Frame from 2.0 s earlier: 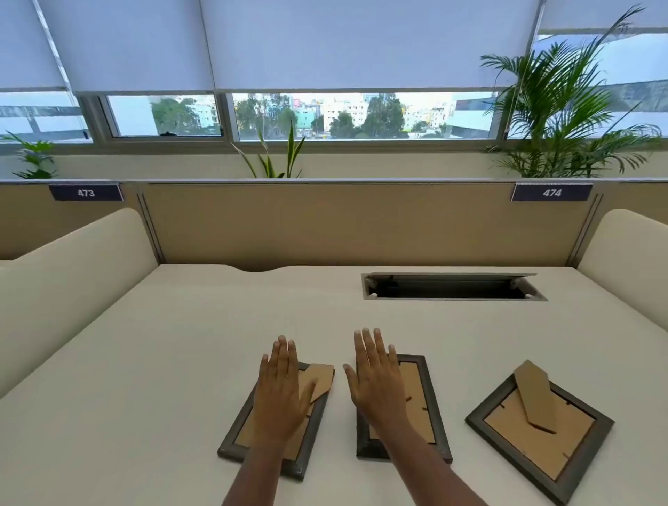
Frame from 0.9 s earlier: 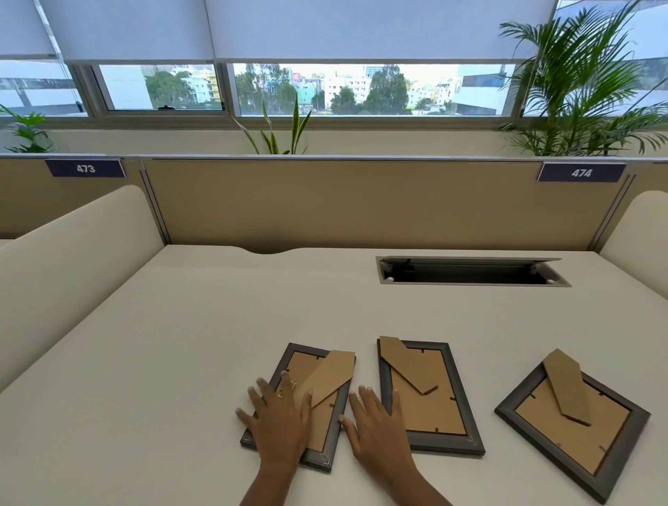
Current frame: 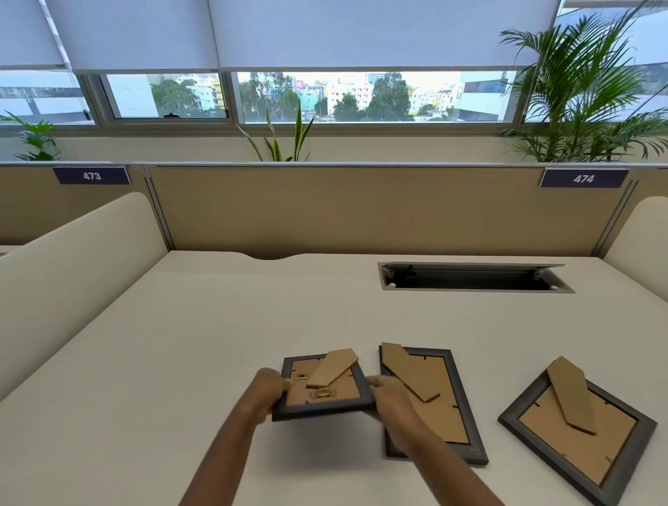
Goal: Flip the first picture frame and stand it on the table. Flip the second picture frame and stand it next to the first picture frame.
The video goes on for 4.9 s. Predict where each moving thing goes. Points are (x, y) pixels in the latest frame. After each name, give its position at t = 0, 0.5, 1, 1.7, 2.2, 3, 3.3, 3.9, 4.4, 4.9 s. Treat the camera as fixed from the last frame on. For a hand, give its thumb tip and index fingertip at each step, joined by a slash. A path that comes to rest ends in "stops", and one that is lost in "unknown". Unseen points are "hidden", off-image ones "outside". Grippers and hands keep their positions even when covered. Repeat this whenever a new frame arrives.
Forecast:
black picture frame with flower vase print: (323, 384) (340, 335) (360, 336) (358, 330) (349, 340) (307, 347) (298, 356) (297, 362) stops
left hand: (287, 383)/(291, 391) (306, 353)/(313, 353) (325, 347)/(334, 344) (318, 339)/(331, 336) (312, 348)/(318, 341) (270, 358)/(268, 346) (263, 366)/(263, 354) (260, 376)/(266, 368) (363, 386)/(361, 366) (391, 386)/(386, 373)
right hand: (370, 392)/(352, 389) (389, 327)/(381, 325) (395, 321)/(389, 328) (379, 328)/(370, 327) (372, 352)/(374, 335) (330, 361)/(338, 342) (324, 370)/(326, 349) (325, 374)/(327, 357) (393, 367)/(390, 353) (460, 394)/(465, 375)

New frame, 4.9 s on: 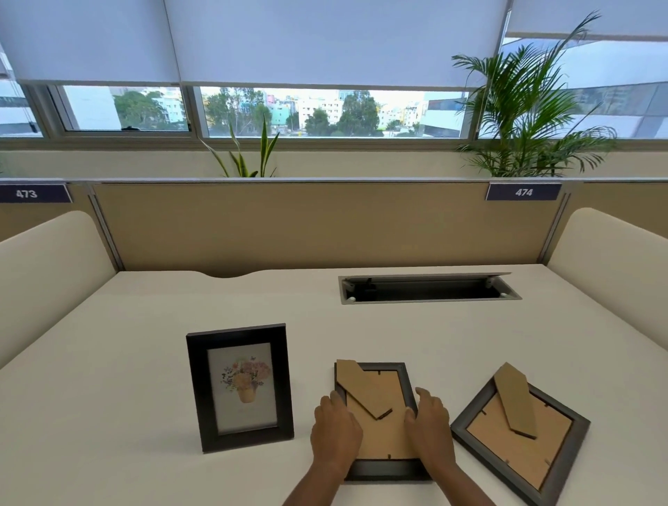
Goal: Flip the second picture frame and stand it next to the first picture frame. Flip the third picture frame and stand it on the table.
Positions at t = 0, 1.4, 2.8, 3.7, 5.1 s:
brown picture frame with colorful flower print: (380, 418) (379, 349) (345, 363) (346, 371) (346, 371)
left hand: (343, 405)/(339, 391) (323, 358)/(345, 377) (310, 379)/(303, 370) (324, 397)/(303, 390) (476, 423)/(458, 409)
right hand: (412, 408)/(417, 388) (416, 346)/(411, 340) (376, 354)/(372, 351) (378, 362)/(376, 357) (530, 424)/(550, 412)

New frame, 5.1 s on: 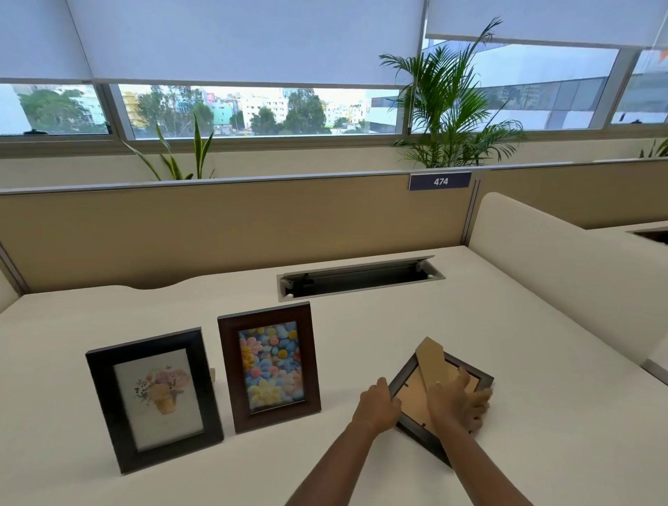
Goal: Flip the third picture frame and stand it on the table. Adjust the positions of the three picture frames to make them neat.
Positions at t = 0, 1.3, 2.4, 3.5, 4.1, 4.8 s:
black picture frame with birthday print: (438, 402) (405, 329) (387, 342) (374, 345) (374, 345) (382, 344)
left hand: (395, 395)/(382, 385) (358, 322)/(372, 331) (334, 325)/(348, 330) (341, 346)/(340, 343) (350, 352)/(329, 353) (280, 327)/(271, 297)
right hand: (443, 388)/(460, 374) (438, 335)/(435, 329) (415, 331)/(417, 319) (398, 338)/(403, 327) (398, 342)/(405, 326) (363, 284)/(357, 275)

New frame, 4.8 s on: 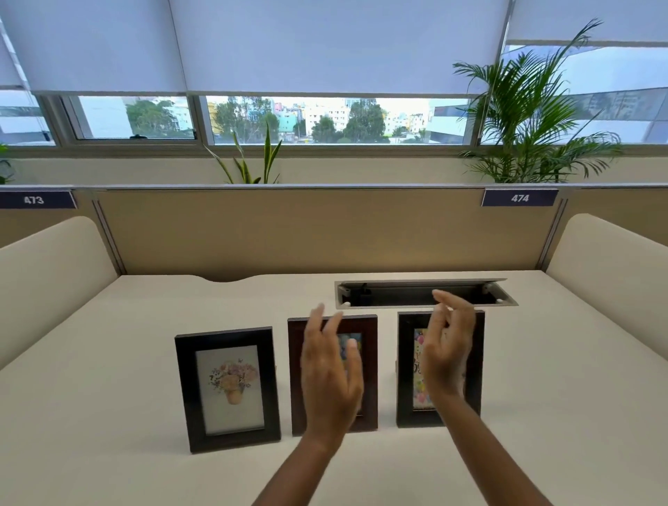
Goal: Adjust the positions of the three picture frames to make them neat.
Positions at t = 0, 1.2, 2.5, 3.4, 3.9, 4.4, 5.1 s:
black picture frame with flower vase print: (231, 389) (234, 390) (180, 325) (159, 328) stops
left hand: (352, 339)/(344, 307) (191, 428)/(185, 410) (146, 361)/(144, 353) (127, 367)/(119, 360) (127, 375)/(115, 368) (192, 374)/(177, 359) (298, 389)/(299, 381)
right hand: (440, 305)/(432, 294) (269, 427)/(281, 400) (230, 350)/(224, 342) (205, 348)/(205, 342) (205, 361)/(203, 347) (216, 378)/(214, 358) (361, 355)/(376, 341)

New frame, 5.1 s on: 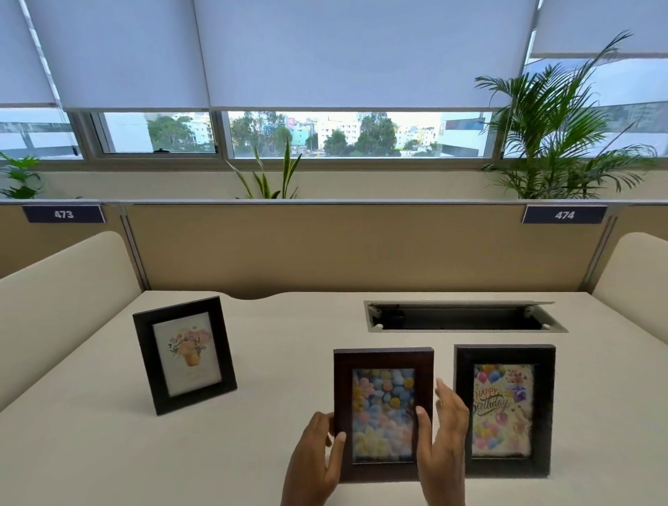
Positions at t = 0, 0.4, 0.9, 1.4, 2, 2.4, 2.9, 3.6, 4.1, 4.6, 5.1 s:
brown picture frame with colorful flower print: (383, 414) (367, 400) (290, 344) (275, 334) stops
black picture frame with birthday print: (503, 410) (503, 410) (503, 410) (503, 410) (503, 410) (503, 410) (503, 410) (503, 410) (490, 409) (439, 383) (363, 325)
left hand: (342, 430)/(343, 420) (323, 416)/(322, 409) (253, 367)/(249, 364) (241, 355)/(242, 360) (252, 365)/(238, 355) (257, 376)/(238, 363) (290, 397)/(262, 386) (445, 371)/(436, 354) (467, 433)/(454, 420) (412, 407)/(406, 402) (338, 349)/(330, 343)
right hand: (423, 397)/(431, 378) (407, 421)/(409, 404) (330, 349)/(327, 341) (312, 338)/(309, 331) (306, 333)/(306, 328) (305, 345)/(308, 335) (320, 386)/(324, 363) (505, 289)/(503, 278) (535, 420)/(539, 405) (479, 402)/(479, 396) (394, 334)/(397, 331)

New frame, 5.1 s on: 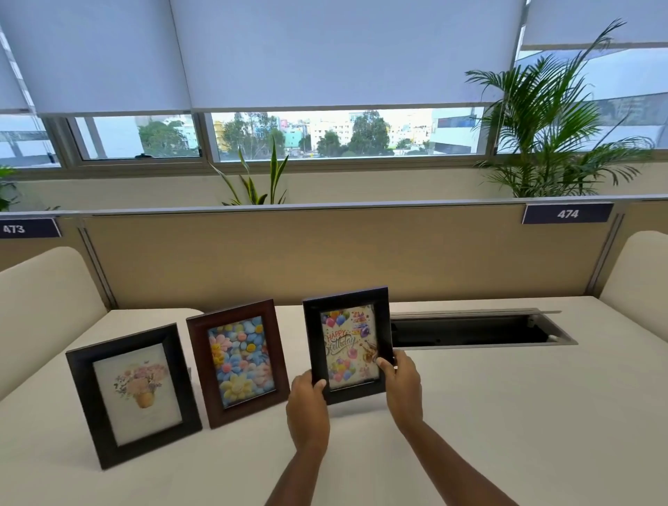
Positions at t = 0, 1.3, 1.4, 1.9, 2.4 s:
black picture frame with birthday print: (350, 345) (322, 338) stops
left hand: (317, 379)/(309, 372) (327, 382)/(292, 365) (331, 384)/(295, 368) (342, 391)/(303, 377) (346, 393)/(307, 379)
right hand: (383, 359)/(386, 353) (348, 346)/(353, 343) stops

